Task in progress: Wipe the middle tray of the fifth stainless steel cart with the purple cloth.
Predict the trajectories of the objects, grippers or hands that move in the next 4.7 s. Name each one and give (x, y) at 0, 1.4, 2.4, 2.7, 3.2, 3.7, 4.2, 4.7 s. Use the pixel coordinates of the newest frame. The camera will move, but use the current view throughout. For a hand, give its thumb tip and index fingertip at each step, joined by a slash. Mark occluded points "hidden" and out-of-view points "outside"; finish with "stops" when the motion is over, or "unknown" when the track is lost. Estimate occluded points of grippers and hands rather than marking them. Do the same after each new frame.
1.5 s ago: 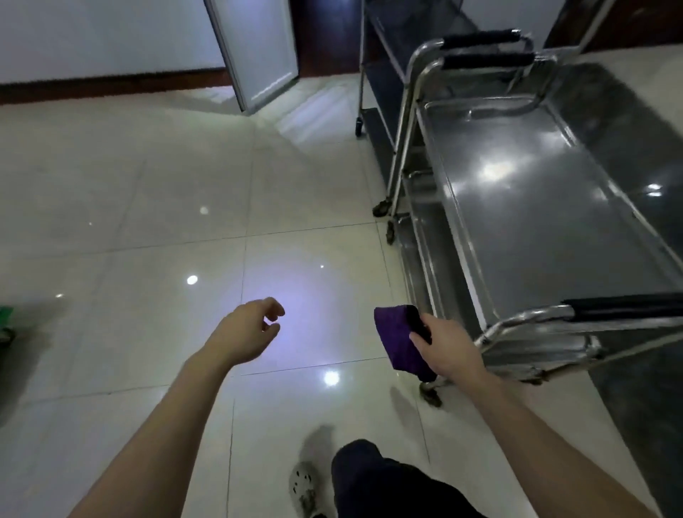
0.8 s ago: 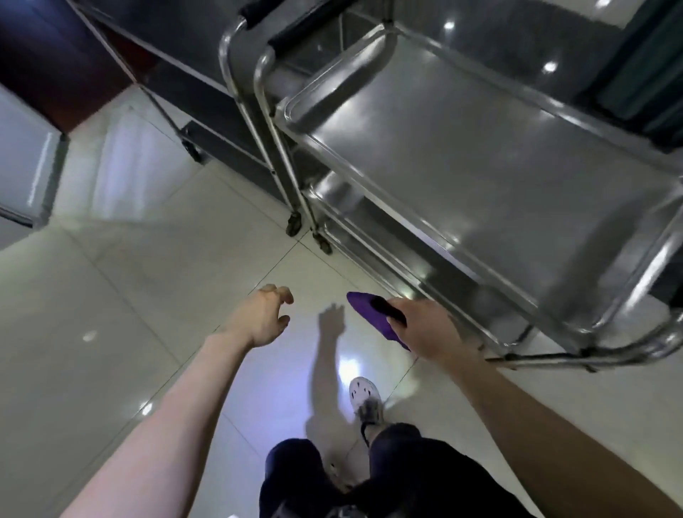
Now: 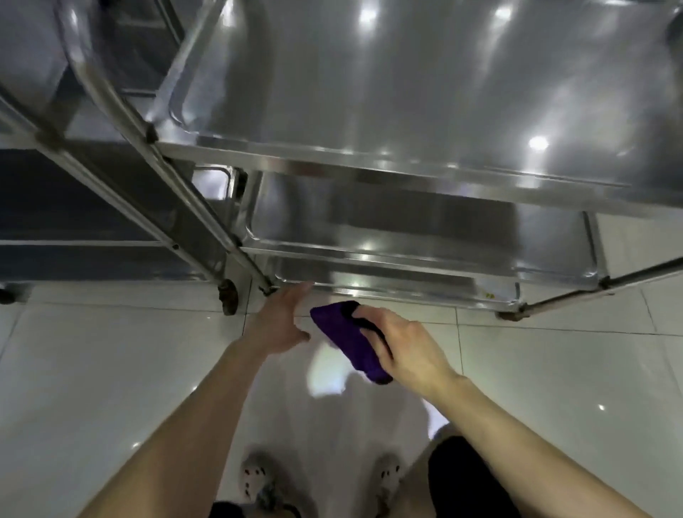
purple cloth: (350, 339) (343, 278) (351, 221) (313, 228) (335, 254) (308, 215) (310, 263) (373, 228)
left hand: (308, 340)/(311, 286) (267, 257)/(272, 266) (261, 251)/(262, 268) (259, 254)/(259, 267) (261, 255)/(260, 265) (259, 257)/(263, 268) (261, 259)/(263, 267) (265, 257)/(272, 270)
right hand: (365, 329)/(351, 309) (320, 281)/(330, 260) (328, 223)/(337, 205) (290, 236)/(294, 217) (315, 261)/(319, 239) (283, 221)/(291, 202) (296, 276)/(294, 256) (352, 234)/(358, 214)

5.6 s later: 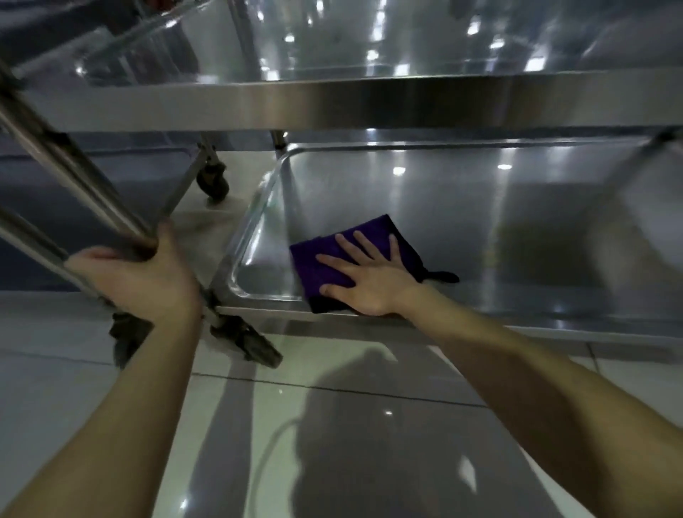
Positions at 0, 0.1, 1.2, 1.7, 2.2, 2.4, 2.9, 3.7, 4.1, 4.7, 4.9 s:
purple cloth: (355, 264) (394, 266) (414, 202) (455, 242) (538, 217) (514, 196) (542, 202) (595, 272) (629, 274) (577, 196) (561, 199)
left hand: (155, 228)/(117, 251) (231, 238)/(204, 254) (347, 247)/(343, 234) (365, 243)/(358, 231) (387, 250)/(383, 236) (391, 250)/(383, 238) (392, 249)/(382, 238) (411, 241)/(404, 230) (508, 257)/(498, 249) (507, 268)/(502, 249) (509, 266)/(502, 248)
right hand: (323, 285)/(319, 253) (361, 284)/(361, 251) (377, 211)/(383, 189) (429, 213)/(458, 202) (486, 222)/(500, 197) (460, 188)/(484, 173) (499, 200)/(510, 180) (548, 279)/(552, 245) (594, 284)/(586, 250) (534, 194)/(540, 174) (531, 203)/(530, 180)

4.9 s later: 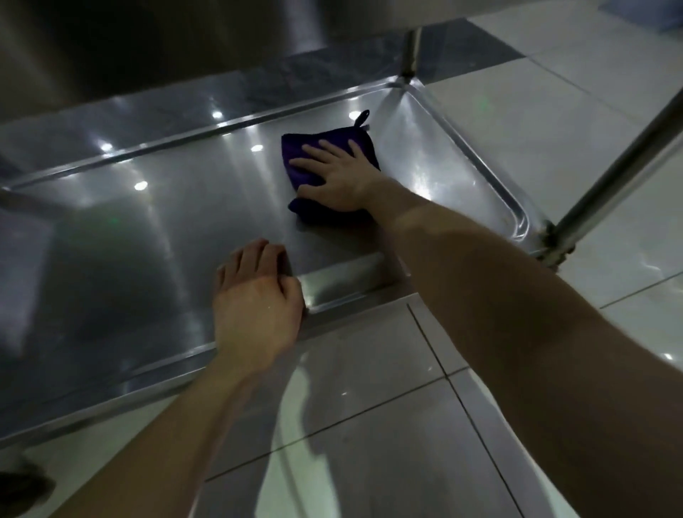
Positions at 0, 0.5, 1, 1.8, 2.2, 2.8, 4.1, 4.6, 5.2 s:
purple cloth: (330, 173) (469, 222) (422, 233) (338, 192) (308, 269) (278, 183) (191, 260) (103, 243) (67, 336)
left hand: (281, 278)/(276, 256) (282, 279)/(277, 260) (282, 279)/(276, 260) (281, 279)/(278, 255) (233, 288)/(250, 251) (154, 317)/(161, 292) (4, 353)/outside outside outside
right hand: (298, 189)/(296, 160) (421, 237)/(425, 199) (382, 253)/(382, 211) (302, 212)/(298, 179) (270, 303)/(262, 259) (235, 201)/(252, 163) (147, 294)/(160, 241) (56, 276)/(67, 233) (32, 386)/(28, 329)

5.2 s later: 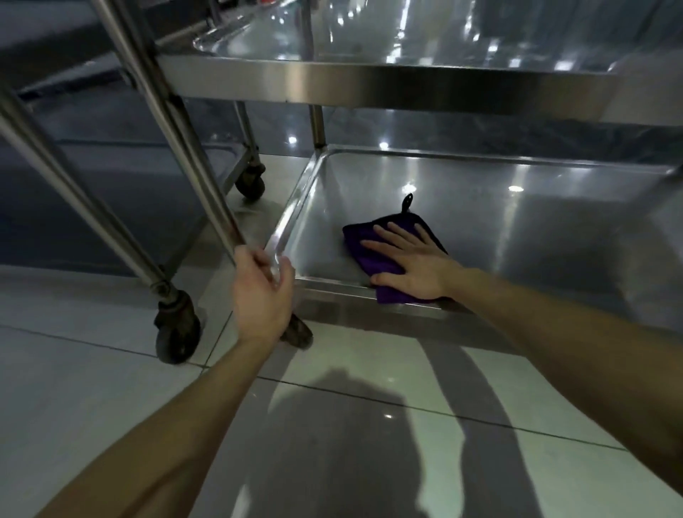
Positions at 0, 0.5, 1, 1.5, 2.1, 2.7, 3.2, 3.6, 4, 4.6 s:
purple cloth: (395, 254) (387, 221) (319, 212) (359, 271) (439, 299) (216, 255) (177, 288) (141, 288) (117, 424) hidden
left hand: (282, 256)/(269, 262) (240, 208)/(245, 235) (243, 210)/(241, 222) (251, 211)/(244, 225) (271, 326)/(269, 292) (210, 217)/(209, 213) (123, 265)/(102, 246) (73, 278)/(64, 251) (13, 467)/(43, 388) unknown
right hand: (371, 274)/(365, 239) (362, 230)/(361, 204) (286, 222)/(291, 195) (356, 316)/(332, 266) (429, 306)/(390, 266) (298, 226)/(293, 262) (240, 255)/(240, 255) (222, 281)/(222, 267) (204, 364)/(232, 344) unknown

